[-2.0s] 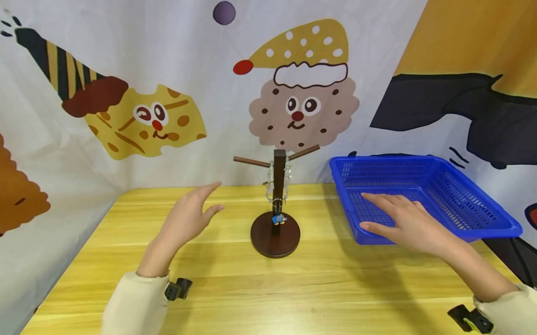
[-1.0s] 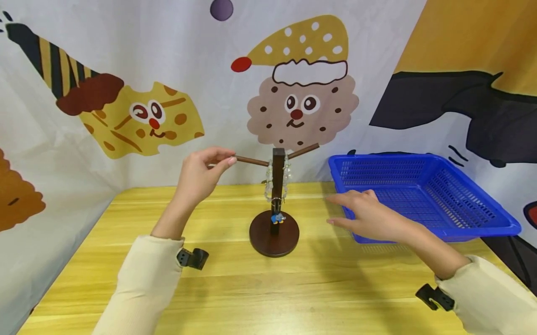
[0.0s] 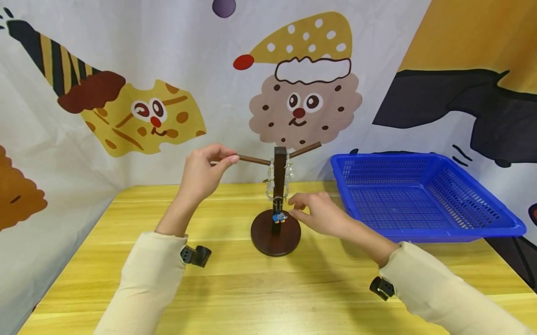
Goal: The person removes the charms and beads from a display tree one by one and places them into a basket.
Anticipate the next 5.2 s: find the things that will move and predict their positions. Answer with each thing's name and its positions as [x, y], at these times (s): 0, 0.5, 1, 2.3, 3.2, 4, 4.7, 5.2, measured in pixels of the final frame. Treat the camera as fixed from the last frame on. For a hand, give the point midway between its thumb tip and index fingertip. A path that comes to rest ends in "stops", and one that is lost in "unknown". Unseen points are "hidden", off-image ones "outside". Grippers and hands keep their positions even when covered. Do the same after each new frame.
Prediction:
blue charm keyring: [279, 213] [279, 213] [278, 213] [279, 226] [299, 221] [344, 206] [368, 205] [370, 216]
right hand: [291, 210] [284, 207] [284, 206] [287, 220] [311, 213] [354, 198] [382, 198] [385, 208]

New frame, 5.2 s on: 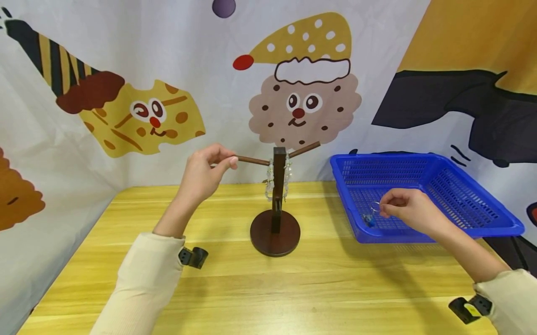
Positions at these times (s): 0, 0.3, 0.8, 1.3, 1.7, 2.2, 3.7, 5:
clear bead bracelet: [288, 170] [288, 170] [288, 170] [288, 170] [288, 170] [288, 170] [288, 171] [301, 162]
right hand: [384, 208] [383, 205] [371, 191] [344, 185] [322, 184] [301, 182] [289, 178] [308, 175]

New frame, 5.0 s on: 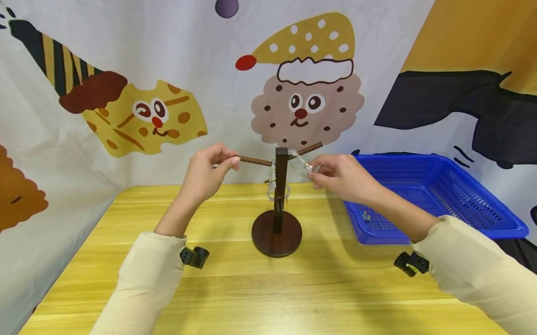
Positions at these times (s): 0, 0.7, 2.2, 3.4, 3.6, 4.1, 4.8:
clear bead bracelet: [303, 163] [313, 160] [339, 167] [370, 203] [374, 211] [373, 223] [373, 223]
right hand: [310, 176] [322, 173] [346, 166] [382, 202] [385, 210] [382, 214] [368, 188]

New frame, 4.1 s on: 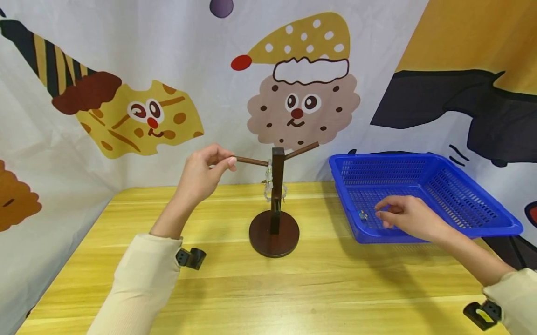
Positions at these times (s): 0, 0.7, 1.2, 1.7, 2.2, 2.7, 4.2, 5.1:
left hand: [236, 160] [235, 160] [235, 160] [236, 160] [236, 160] [258, 197] [263, 211] [248, 189]
right hand: [378, 213] [364, 187] [341, 167] [324, 149] [318, 146] [319, 147] [321, 164] [287, 176]

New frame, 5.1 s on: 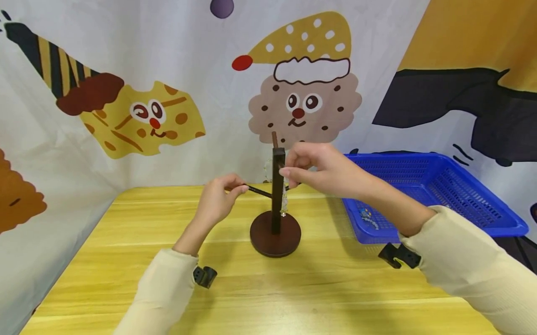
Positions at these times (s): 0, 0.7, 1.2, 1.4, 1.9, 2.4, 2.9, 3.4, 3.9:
right hand: [287, 176] [294, 180] [301, 198] [298, 205] [289, 211] [285, 214] [286, 215] [291, 213] [297, 211]

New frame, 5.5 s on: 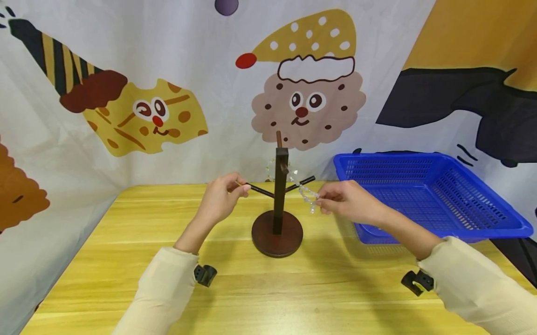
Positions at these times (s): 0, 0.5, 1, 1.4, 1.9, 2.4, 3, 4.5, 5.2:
pale bead bracelet with pendant: [309, 195] [315, 193] [322, 189] [327, 187] [337, 195] [357, 197] [376, 208] [371, 219] [371, 219]
right hand: [319, 205] [325, 203] [333, 199] [339, 194] [349, 192] [369, 192] [389, 204] [343, 192] [316, 184]

